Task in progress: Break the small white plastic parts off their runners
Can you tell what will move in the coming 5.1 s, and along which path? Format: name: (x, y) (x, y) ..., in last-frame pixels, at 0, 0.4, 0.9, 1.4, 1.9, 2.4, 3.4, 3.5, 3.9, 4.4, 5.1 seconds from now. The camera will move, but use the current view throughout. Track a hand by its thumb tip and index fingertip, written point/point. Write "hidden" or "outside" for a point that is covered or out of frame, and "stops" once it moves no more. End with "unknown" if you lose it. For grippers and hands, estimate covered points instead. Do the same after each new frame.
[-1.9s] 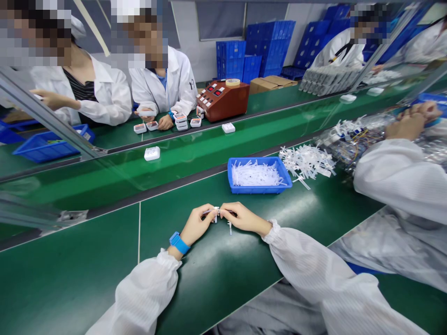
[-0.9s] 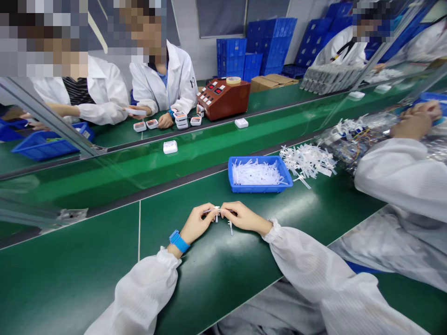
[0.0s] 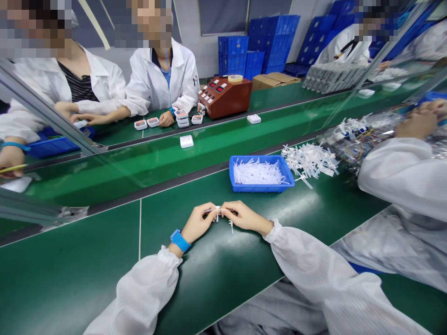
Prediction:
white plastic runner with prongs: (218, 211) (218, 212) (216, 210) (218, 209) (217, 210) (217, 210) (218, 209) (218, 208) (220, 201) stops
left hand: (220, 210)/(220, 218) (220, 209)/(219, 218) (219, 208)/(218, 215) (218, 207)/(219, 214) (218, 207)/(218, 216) (218, 207)/(219, 215) (219, 206)/(219, 215) (216, 204)/(218, 211) (203, 198)/(215, 204) (218, 205)/(216, 208) (218, 206)/(216, 209)
right hand: (221, 211)/(225, 220) (220, 210)/(225, 219) (220, 208)/(223, 217) (223, 207)/(224, 216) (222, 210)/(221, 218) (221, 210)/(221, 218) (221, 208)/(224, 217) (222, 207)/(225, 214) (223, 206)/(223, 207) (222, 209)/(221, 213) (221, 208)/(221, 213)

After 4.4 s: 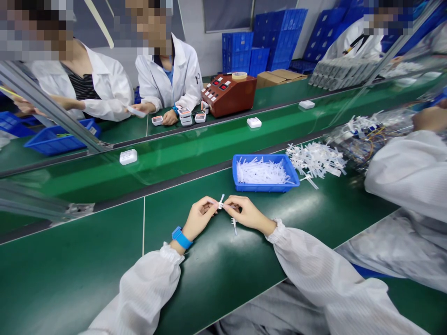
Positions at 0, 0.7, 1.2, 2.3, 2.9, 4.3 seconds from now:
white plastic runner with prongs: (221, 203) (221, 203) (221, 203) (221, 204) (222, 204) (227, 210)
right hand: (225, 208)/(224, 212) (224, 207)/(223, 212) (223, 206)/(225, 212) (224, 208)/(223, 212) (224, 207)/(223, 212) (236, 216)/(234, 214)

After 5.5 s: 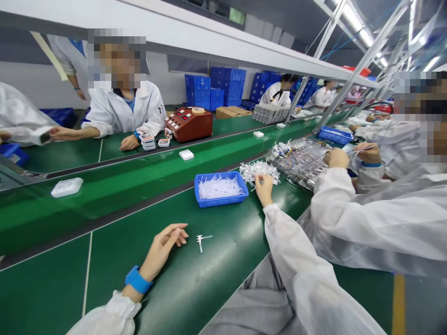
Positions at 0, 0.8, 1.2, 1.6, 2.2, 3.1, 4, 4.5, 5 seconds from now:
small translucent plastic strip: hidden hidden hidden hidden hidden (219, 178) (185, 223) (186, 226) (189, 229)
left hand: (181, 228)/(188, 227) (206, 245)/(204, 238) (203, 240)/(204, 239) (201, 241)/(204, 241) (201, 241)/(204, 241) (201, 241)/(204, 240) (192, 229)/(198, 235) (189, 228)/(193, 241) (191, 232)/(192, 249)
right hand: (256, 175)/(257, 179) (212, 228)/(213, 226) (222, 205)/(218, 200) (225, 186)/(219, 183) (221, 184)/(221, 182) (219, 177)/(219, 178) (188, 224)/(183, 227) (191, 221)/(187, 236) (189, 224)/(182, 230)

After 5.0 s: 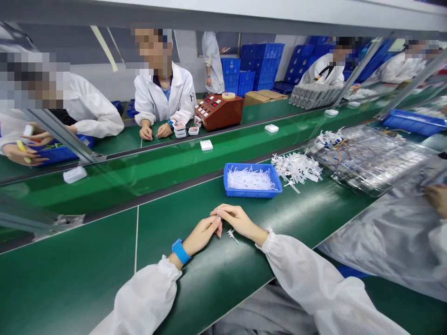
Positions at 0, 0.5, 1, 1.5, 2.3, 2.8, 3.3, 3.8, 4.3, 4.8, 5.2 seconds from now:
white plastic runner with prongs: (231, 234) (231, 234) (231, 234) (231, 234) (231, 234) (231, 234) (231, 234) (231, 234) (231, 234) (220, 224) (219, 218)
small translucent plastic strip: (218, 216) (220, 215) (221, 215) (220, 215) (220, 215) (220, 214) (220, 215) (222, 214) (231, 203) hidden hidden
left hand: (220, 219)/(220, 235) (220, 216)/(225, 223) (220, 216)/(226, 223) (221, 217)/(225, 224) (221, 217)/(224, 226) (220, 217)/(224, 226) (222, 218)/(223, 224) (222, 218)/(225, 222) (231, 236)/(237, 235) (220, 216)/(221, 224) (218, 212)/(216, 212)
right hand: (219, 212)/(212, 216) (222, 207)/(215, 213) (222, 207)/(215, 213) (222, 207)/(215, 211) (221, 208)/(215, 213) (221, 208)/(216, 213) (221, 211)/(216, 215) (224, 206)/(220, 211) (234, 198)/(228, 203) (227, 207)/(222, 215) (224, 211)/(219, 218)

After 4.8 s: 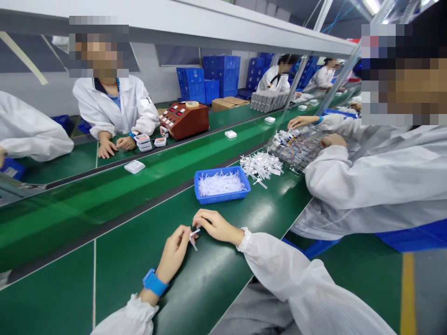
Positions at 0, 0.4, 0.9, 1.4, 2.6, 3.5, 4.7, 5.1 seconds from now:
white plastic runner with prongs: (193, 238) (189, 232) (187, 230) (185, 225) (186, 229) (187, 228) (188, 228) (184, 227)
left hand: (192, 230)/(194, 237) (189, 226)/(188, 227) (189, 227)/(188, 223) (188, 226)/(184, 216) (185, 228)/(186, 233) (188, 228)/(190, 232) (189, 228)/(190, 233) (185, 226)/(185, 233)
right hand: (197, 219)/(194, 228) (194, 224)/(190, 233) (194, 226)/(190, 234) (192, 229)/(187, 237) (190, 232)/(193, 241) (191, 231)/(196, 240) (190, 230)/(193, 239) (191, 228)/(191, 233)

